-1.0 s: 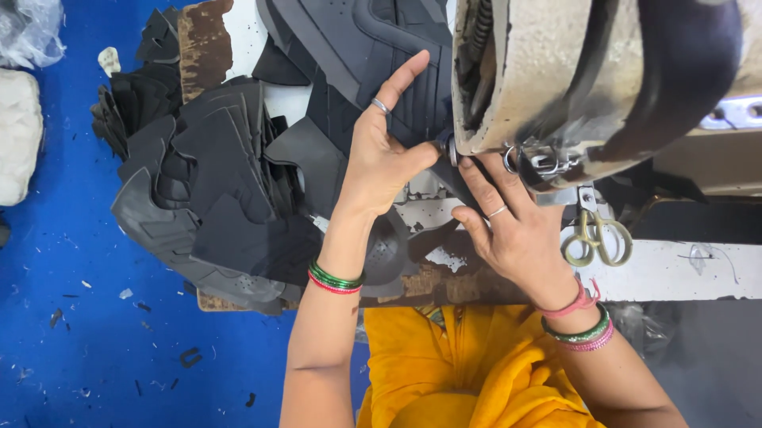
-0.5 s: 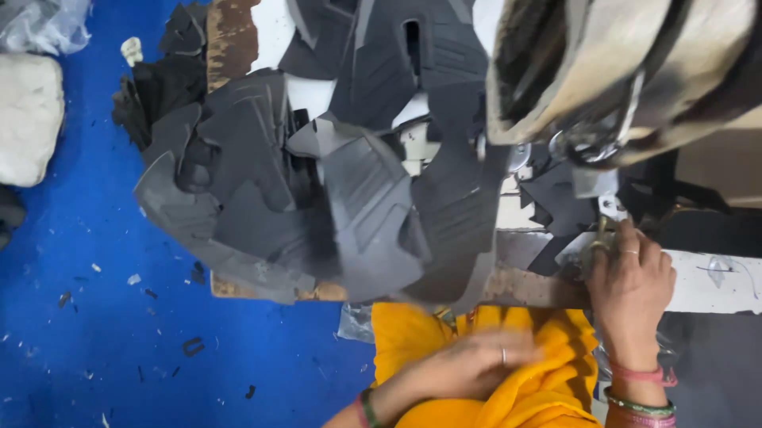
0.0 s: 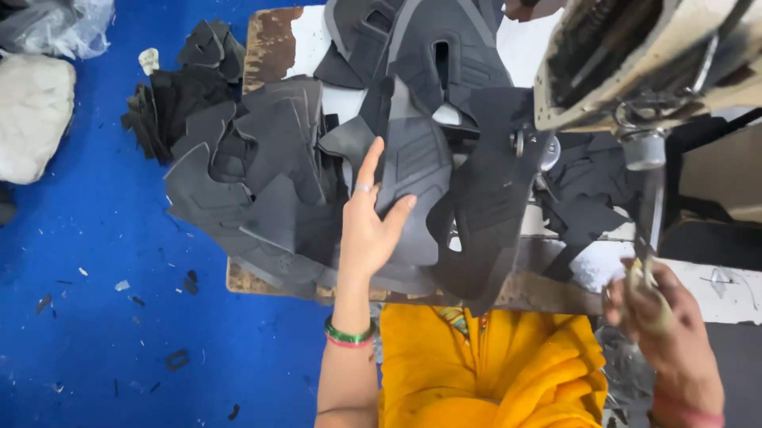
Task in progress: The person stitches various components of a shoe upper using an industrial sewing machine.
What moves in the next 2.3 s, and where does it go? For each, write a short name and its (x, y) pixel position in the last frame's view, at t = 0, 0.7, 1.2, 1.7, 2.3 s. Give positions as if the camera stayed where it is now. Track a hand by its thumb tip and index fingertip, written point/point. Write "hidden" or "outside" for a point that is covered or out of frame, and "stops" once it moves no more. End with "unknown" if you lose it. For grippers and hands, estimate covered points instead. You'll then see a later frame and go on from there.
brass-handled scissors: (645, 264) (491, 261) (593, 245) (635, 219) (635, 219)
black and grey shoe upper: (491, 208) (491, 208) (491, 208) (501, 220) (502, 211)
black and grey shoe upper: (407, 178) (422, 128) (424, 25) (452, 16) (452, 16)
left hand: (408, 195)/(363, 141) (389, 214)/(380, 186) (456, 110)/(435, 58) (487, 174)/(482, 150) (478, 160)/(478, 143)
right hand: (649, 286)/(626, 264) (515, 297)/(484, 276) (573, 265)/(592, 249) (514, 255)/(516, 216) (520, 231)/(524, 198)

